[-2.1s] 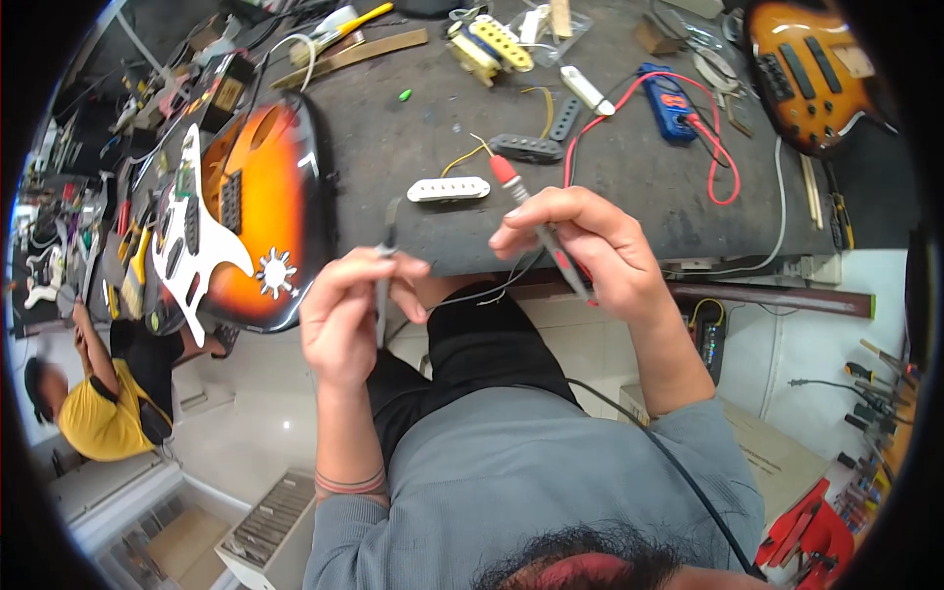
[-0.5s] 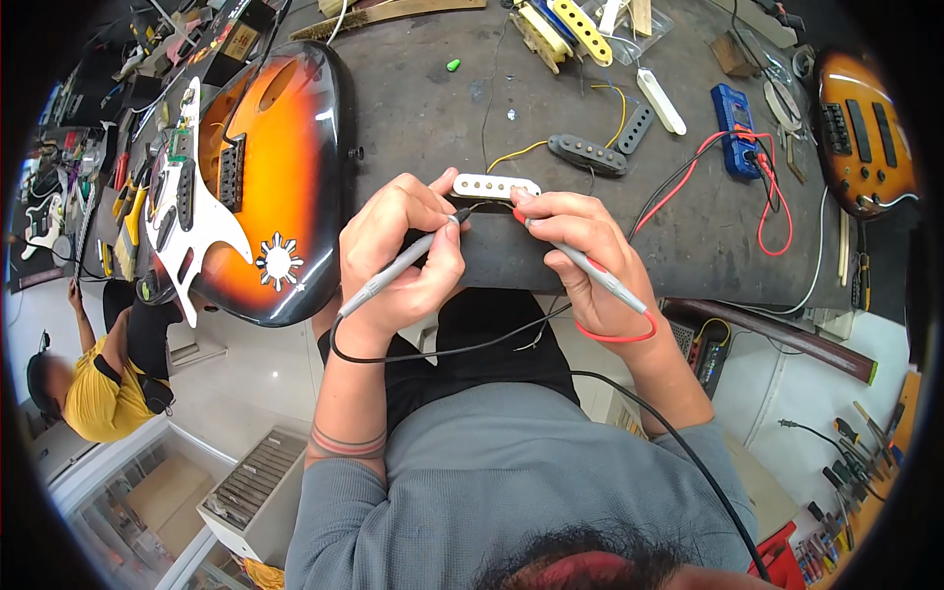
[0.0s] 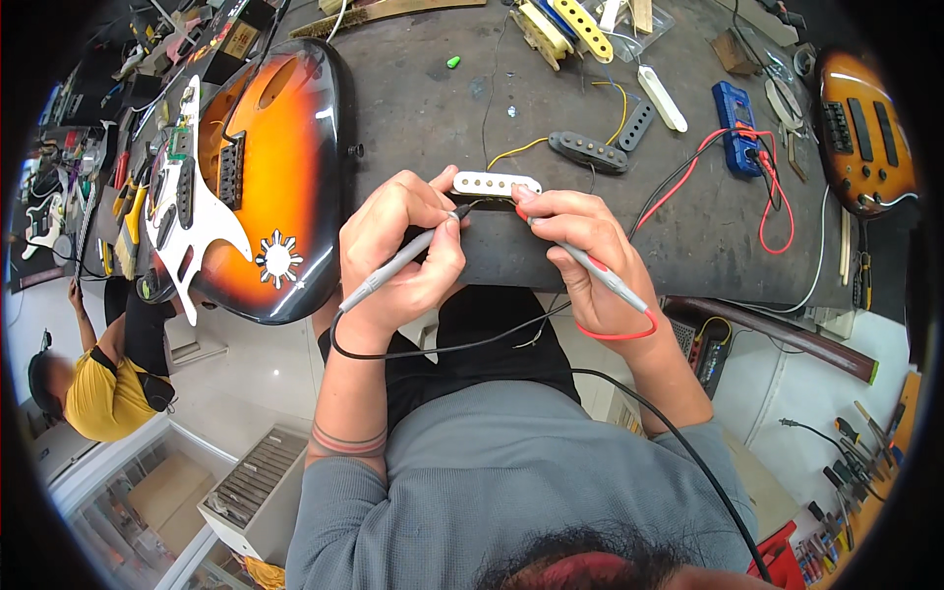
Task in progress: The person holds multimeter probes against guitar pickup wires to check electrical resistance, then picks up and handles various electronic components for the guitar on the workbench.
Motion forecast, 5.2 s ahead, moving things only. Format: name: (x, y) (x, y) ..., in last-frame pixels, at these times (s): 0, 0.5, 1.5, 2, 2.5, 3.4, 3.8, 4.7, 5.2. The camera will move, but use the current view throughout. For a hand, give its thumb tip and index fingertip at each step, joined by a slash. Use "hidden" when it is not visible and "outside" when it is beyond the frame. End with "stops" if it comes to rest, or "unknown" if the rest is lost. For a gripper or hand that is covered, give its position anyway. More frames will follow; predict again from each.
grey multimeter probe with black lead: (395, 264) (394, 263) (378, 264) (381, 259) (378, 262) (393, 265) (381, 285) (698, 96) (698, 96)
grey multimeter probe with red lead: (587, 261) (585, 260) (580, 275) (571, 281) (565, 287) (524, 318) (627, 263) (697, 64) hidden
white pickup with yellow wire: (496, 184) (496, 184) (492, 187) (489, 190) (486, 190) (470, 203) (496, 189) (503, 178) (440, 156)
bunch of guitar pickups with wires: (562, 28) (562, 28) (562, 28) (562, 28) (562, 28) (562, 28) (562, 28) (562, 28) (534, 7)
left hand: (453, 220)/(435, 225) (450, 215)/(437, 223) (441, 219)/(432, 224) (438, 218)/(422, 230) (435, 221)/(419, 228) (422, 234)/(403, 239) (422, 231)/(406, 229) (492, 192)/(497, 162) (448, 176)/(436, 148)
right hand: (541, 253)/(538, 225) (542, 253)/(539, 226) (533, 262)/(532, 235) (527, 268)/(533, 241) (524, 272)/(526, 240) (515, 288)/(501, 256) (583, 266)/(595, 239) (712, 76)/(701, 39) (539, 40)/outside

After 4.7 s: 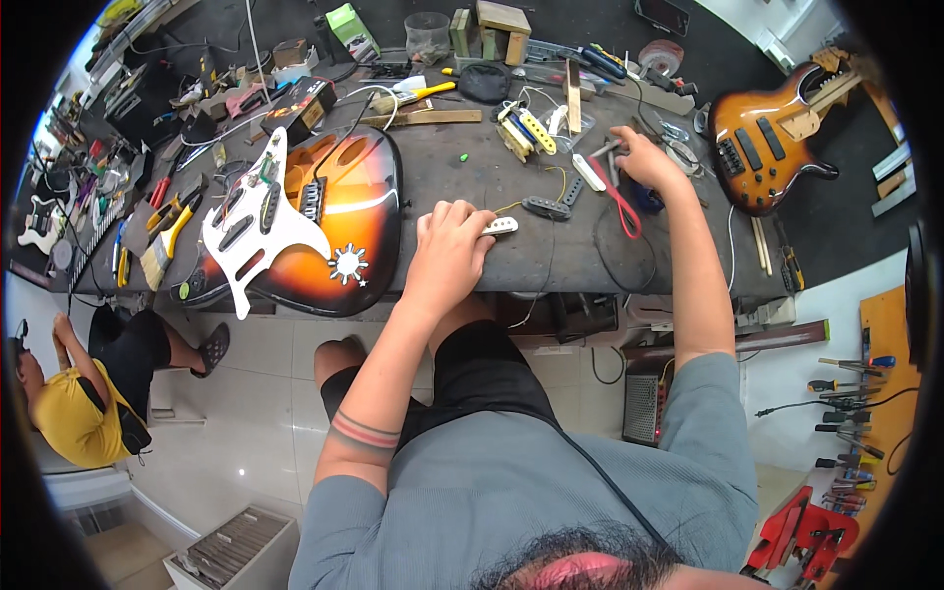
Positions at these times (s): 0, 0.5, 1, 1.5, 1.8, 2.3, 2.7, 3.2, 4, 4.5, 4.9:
white pickup with yellow wire: (496, 227) (462, 208) (446, 207) (436, 197) (431, 194) (466, 218) (472, 206) (490, 174) (444, 216) (459, 214) (493, 217)
bunch of guitar pickups with wires: (525, 130) (510, 124) (528, 131) (525, 132) (522, 142) (589, 74) (618, 41) (563, 73) (550, 136) (554, 143) (487, 173)
left hand: (488, 239)/(491, 219) (464, 224)/(458, 205) (450, 221)/(440, 204) (439, 215)/(435, 182) (437, 207)/(425, 171) (452, 189)/(464, 181) (459, 176)/(466, 174) (474, 145)/(485, 138) (455, 204)/(458, 167) (470, 211)/(482, 167) (467, 179)/(478, 163)
right hand: (624, 153)/(615, 130) (510, 147)/(526, 107) (522, 137)/(537, 102) (529, 139)/(540, 104) (523, 160)/(526, 121) (592, 72)/(578, 72) (626, 37)/(606, 37) (596, 66)/(559, 60) (569, 131)/(542, 118) (555, 147)/(542, 125) (490, 186)/(498, 147)

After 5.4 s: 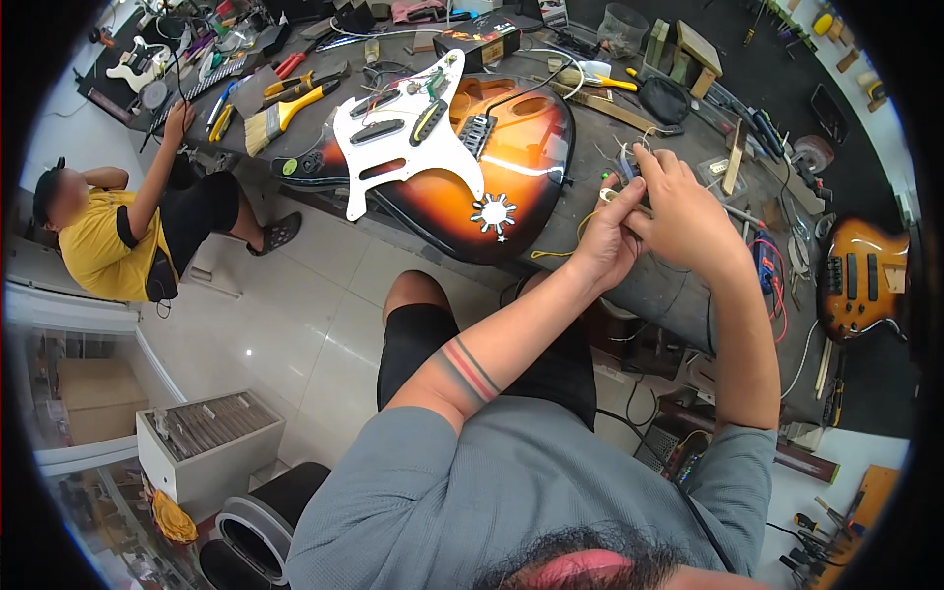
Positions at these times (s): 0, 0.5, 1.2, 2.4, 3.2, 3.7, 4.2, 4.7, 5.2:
bunch of guitar pickups with wires: (627, 180) (637, 197) (622, 209) (625, 212) (624, 213) (637, 212) (633, 215) stops
white pickup cover: hidden hidden (706, 210) (718, 165) (725, 154) (694, 162) (687, 160) (707, 154) (727, 177)
left hand: (637, 179)/(645, 171) (646, 188)/(659, 181) (608, 186)/(628, 180) (613, 190)/(630, 182) (612, 192)/(631, 185) (634, 200)/(650, 199) (629, 202)/(644, 197) (620, 198)/(635, 185) (620, 199)/(635, 185)
right hand: (640, 211)/(647, 155) (667, 189)/(669, 164) (714, 213)/(720, 207) (714, 177)/(719, 158) (730, 138)/(719, 132) (683, 137)/(681, 136) (663, 158)/(672, 157) (683, 142)/(690, 138) (722, 138)/(717, 150)

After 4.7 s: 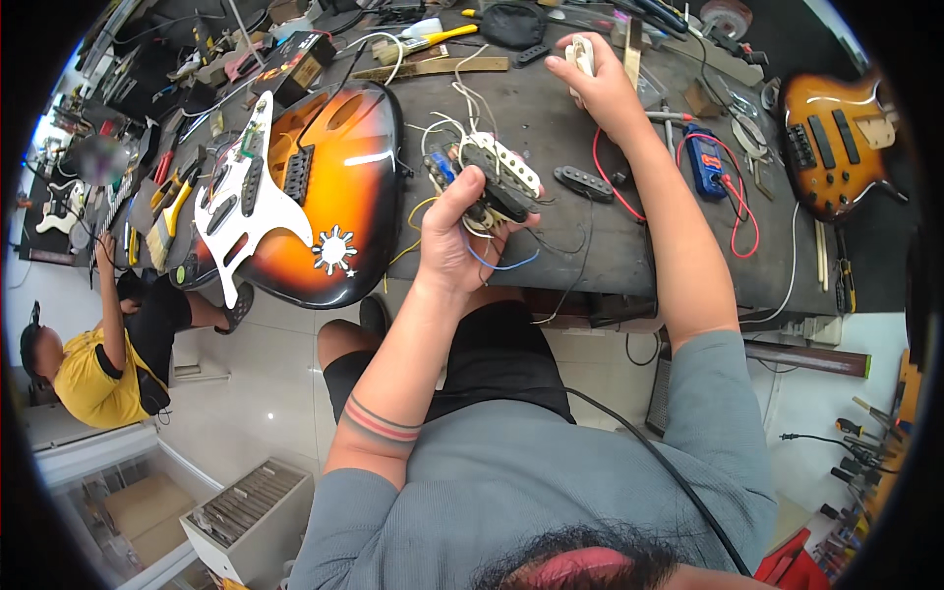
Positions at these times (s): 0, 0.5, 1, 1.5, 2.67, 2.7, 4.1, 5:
white pickup cover: (581, 62) (617, 78) (536, 54) (607, 77) (596, 63) (596, 64) (522, 86) (554, 92)
black pickup cover: (531, 55) (531, 55) (529, 58) (589, 57) (581, 78) (581, 79) hidden (532, 103)
left hand: (466, 167)/(493, 139) (459, 171)/(487, 140) (475, 168)/(500, 139) (474, 161)/(500, 136) (473, 168)/(497, 139) (473, 168)/(498, 139) (492, 164)/(513, 147) (450, 179)/(481, 141)
right hand: (547, 61)/(561, 52) (595, 36)/(598, 52) (544, 60)/(531, 43) (604, 43)/(590, 42) (564, 76)/(564, 73) (562, 79)/(563, 76) (516, 101)/(521, 73) (580, 174)/(590, 157)

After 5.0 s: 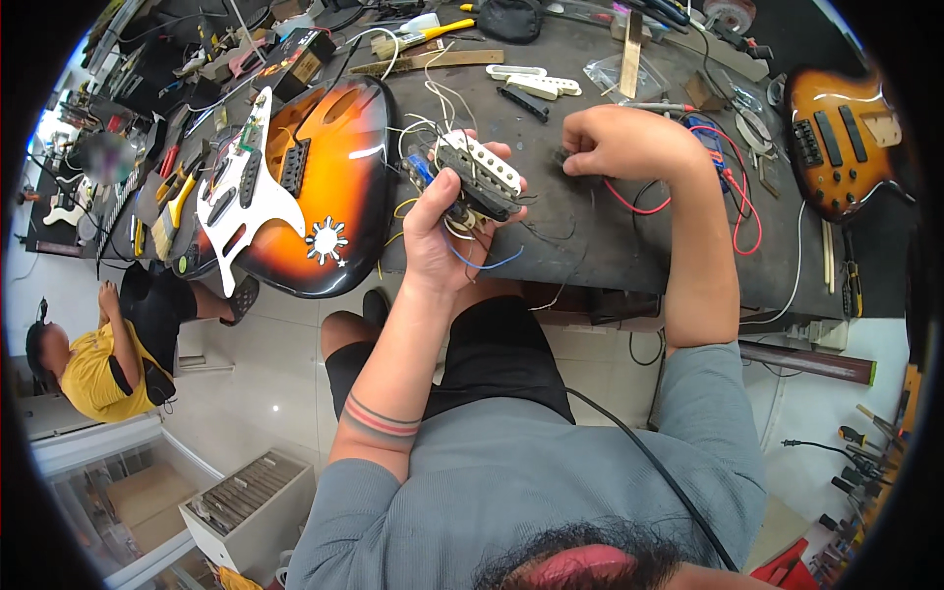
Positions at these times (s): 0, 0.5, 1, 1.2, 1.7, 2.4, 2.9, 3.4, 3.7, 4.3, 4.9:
bunch of guitar pickups with wires: (468, 180) (471, 181) (467, 185) (471, 185) (470, 185) (472, 177) (471, 177) (471, 171) (476, 159) (458, 162) (471, 162)
dark grey pickup: (568, 161) (528, 144) (516, 151) (522, 151) (513, 161) (500, 161) (500, 158) (502, 147) hidden hidden hidden
white pickup cover: (549, 86) (549, 86) (549, 86) (549, 86) (549, 86) (544, 84) (522, 82) (530, 58) (488, 110) (436, 120) (441, 112)
black pickup cover: (522, 102) (522, 102) (522, 102) (522, 102) (522, 102) (522, 102) (521, 91) (527, 60) (448, 114) (441, 153) hidden
left hand: (438, 170)/(472, 133) (446, 172)/(471, 137) (437, 177)/(465, 138) (436, 178)/(463, 139) (431, 174)/(461, 139) (424, 162)/(468, 133) (430, 161)/(474, 131) (440, 149)/(484, 127) (455, 135)/(482, 119) (428, 130)/(472, 112) (456, 132)/(480, 118)
right hand: (576, 167)/(587, 150) (523, 127)/(510, 137) (505, 136)/(489, 145) (501, 142)/(491, 145) (492, 150)/(491, 143) (559, 85)/(560, 71) (516, 103)/(520, 62) (528, 75)/(534, 54) (491, 129)/(488, 94) (476, 162)/(454, 108) (475, 113)/(477, 106)

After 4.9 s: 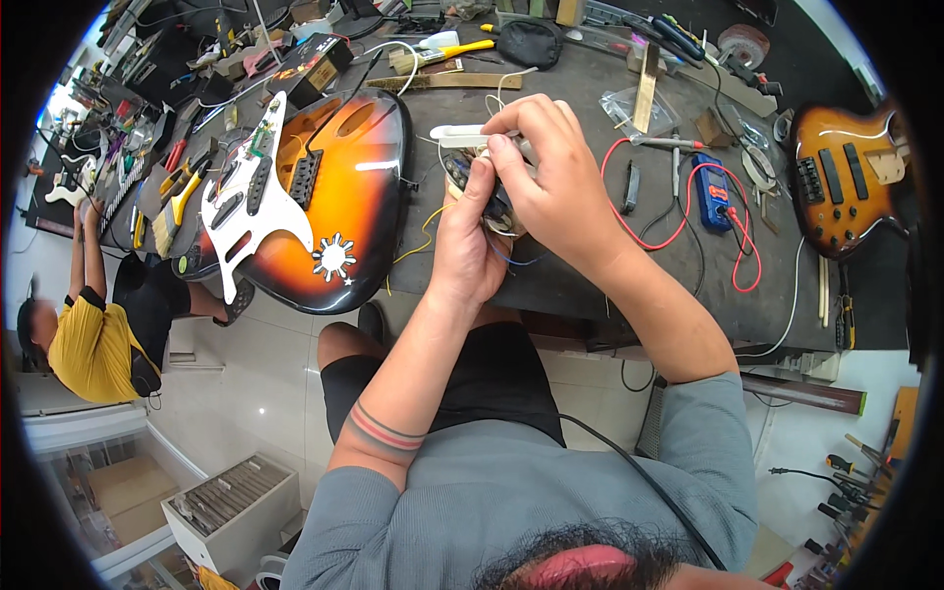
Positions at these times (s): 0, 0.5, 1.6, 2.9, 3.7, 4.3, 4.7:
bunch of guitar pickups with wires: (487, 189) (478, 195) (513, 192) (506, 182) (505, 176) (515, 176) (534, 164)
white pickup cover: (463, 137) (468, 132) (504, 96) (511, 79) (532, 159) hidden hidden
left hand: (475, 158)/(498, 145) (452, 165)/(482, 151) (482, 165)/(516, 155) (462, 158)/(513, 147) (475, 159)/(507, 149) (509, 148)/(524, 144) (540, 188)/(524, 139)
right hand: (497, 142)/(499, 134) (497, 133)/(496, 125) (541, 93)/(526, 86) (544, 84)/(552, 82) (550, 152)/(550, 143) (559, 121)/(556, 144) (585, 117)/(568, 139)

